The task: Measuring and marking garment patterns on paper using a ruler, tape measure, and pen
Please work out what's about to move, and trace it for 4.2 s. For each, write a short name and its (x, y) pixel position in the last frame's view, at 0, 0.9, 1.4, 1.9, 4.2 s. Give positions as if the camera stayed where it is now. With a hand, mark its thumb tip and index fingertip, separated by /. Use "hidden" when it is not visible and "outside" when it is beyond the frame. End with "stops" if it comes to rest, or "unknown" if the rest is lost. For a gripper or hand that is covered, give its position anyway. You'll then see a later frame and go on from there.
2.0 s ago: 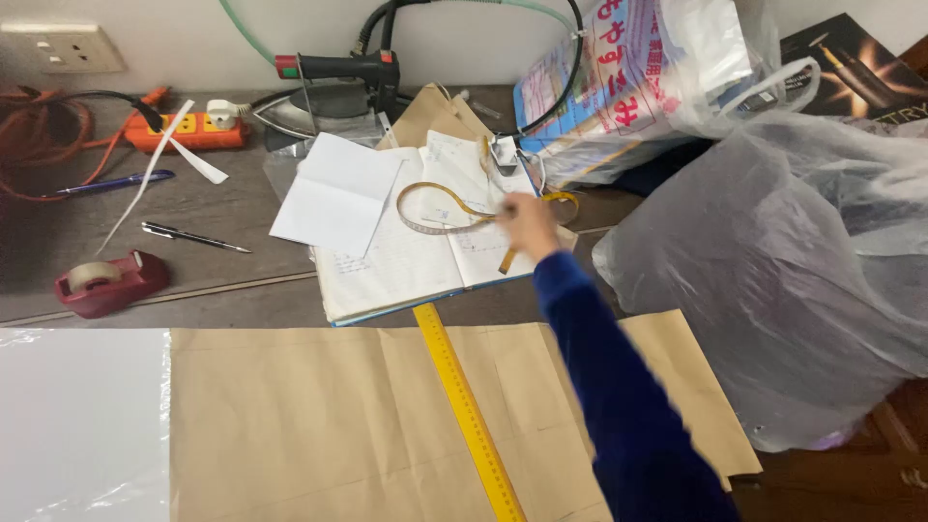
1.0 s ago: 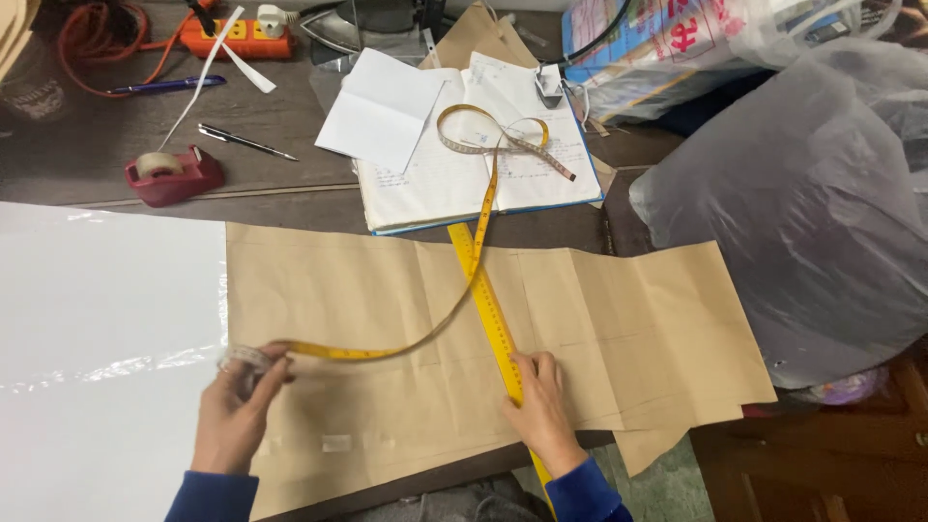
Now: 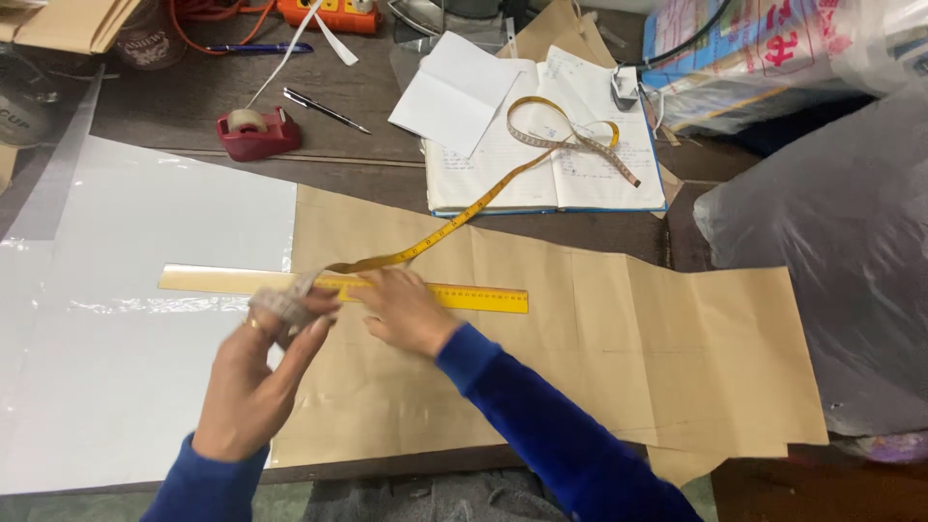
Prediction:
yellow and white tape measure: (486, 200) (520, 269) (544, 338) (583, 384) (596, 415)
left hand: (321, 325)/(331, 312) (331, 340)/(330, 331) (326, 367)/(352, 347) (304, 483)/(352, 428) (277, 451)/(268, 417)
right hand: (366, 322)/(346, 293) (502, 315)/(501, 329) (573, 345)/(540, 347) (597, 387)/(606, 401) (592, 414)/(617, 429)

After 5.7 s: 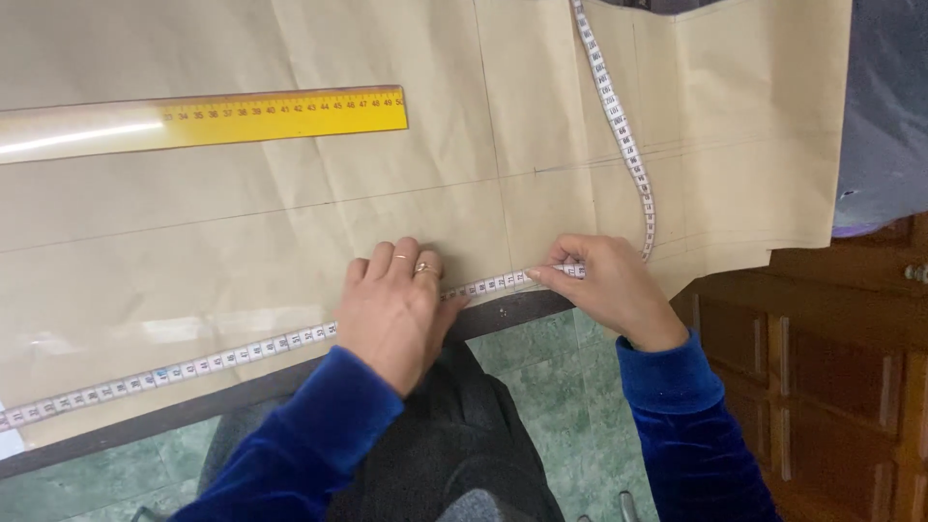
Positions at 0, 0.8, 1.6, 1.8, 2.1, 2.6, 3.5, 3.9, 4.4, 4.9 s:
left hand: (457, 310)/(435, 281) (457, 309)/(471, 301) (461, 329)/(511, 284) stops

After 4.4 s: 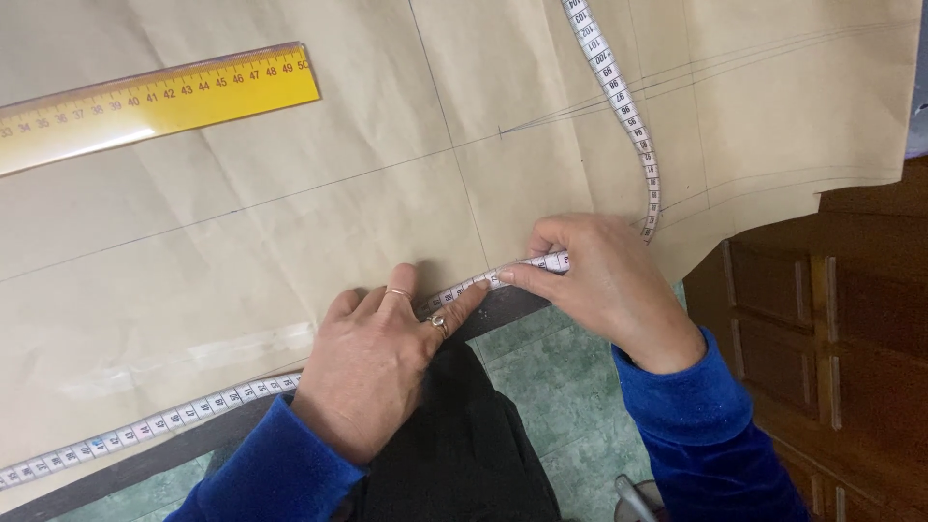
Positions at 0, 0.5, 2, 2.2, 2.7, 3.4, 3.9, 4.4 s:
yellow and white tape measure: (494, 277) (493, 277) (465, 295) (457, 310) (436, 346) (374, 381) (351, 383) (369, 373)
left hand: (424, 347)/(484, 282) (421, 343)/(481, 283) (381, 340)/(420, 293) (200, 421)/(207, 383) outside outside outside outside
right hand: (500, 273)/(539, 271) (499, 273)/(536, 272) (487, 290)/(531, 286) (486, 302)/(529, 299) (494, 297)/(541, 302) (543, 244)/(588, 230) (553, 229)/(594, 233) (571, 219)/(604, 225)

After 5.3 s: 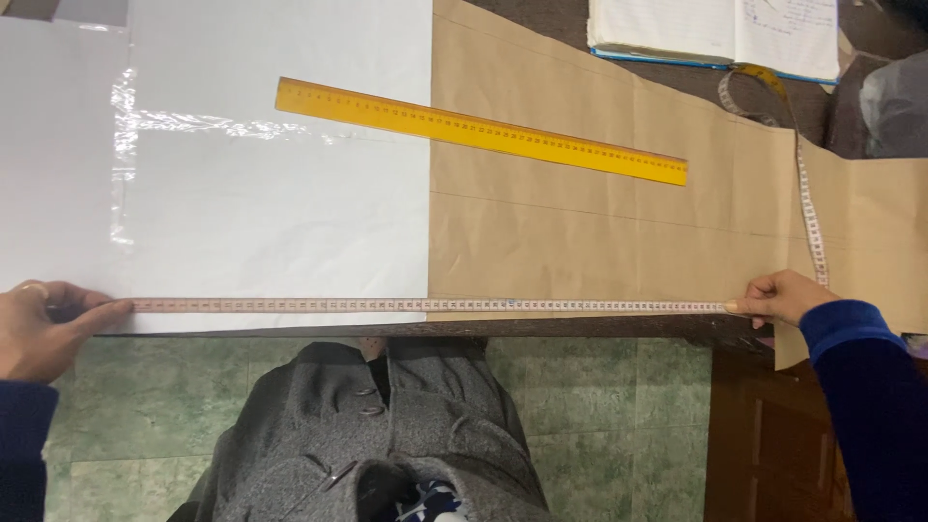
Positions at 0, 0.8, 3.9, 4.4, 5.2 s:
yellow and white tape measure: (710, 307) (708, 302) (694, 306) (573, 304) (320, 298)
left hand: (125, 303)/(105, 311) (607, 344)/(639, 296) (229, 312)/(196, 295) unknown
right hand: (727, 308)/(759, 316) (726, 304)/(751, 315) (711, 304)/(743, 308) (553, 1)/outside outside

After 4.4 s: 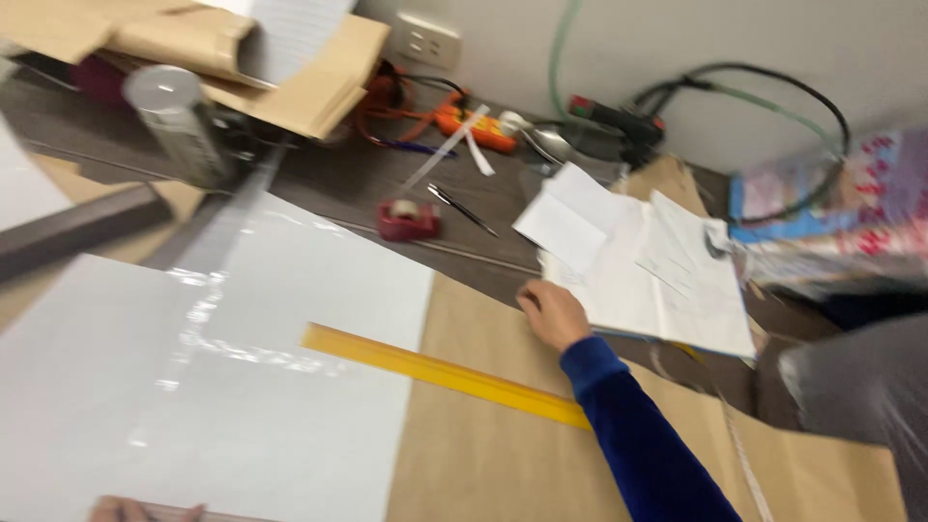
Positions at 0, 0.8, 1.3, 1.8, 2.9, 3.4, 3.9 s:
black and silver pen: (463, 210) (447, 187) (148, 404) (148, 417) (328, 412) (300, 422) (300, 422)
right hand: (519, 300)/(522, 296) (408, 211)/(413, 220) (50, 478)/(49, 479) (31, 502)/(40, 501) (308, 436)/(331, 423) (513, 411)/(520, 389) (510, 411)/(515, 388)

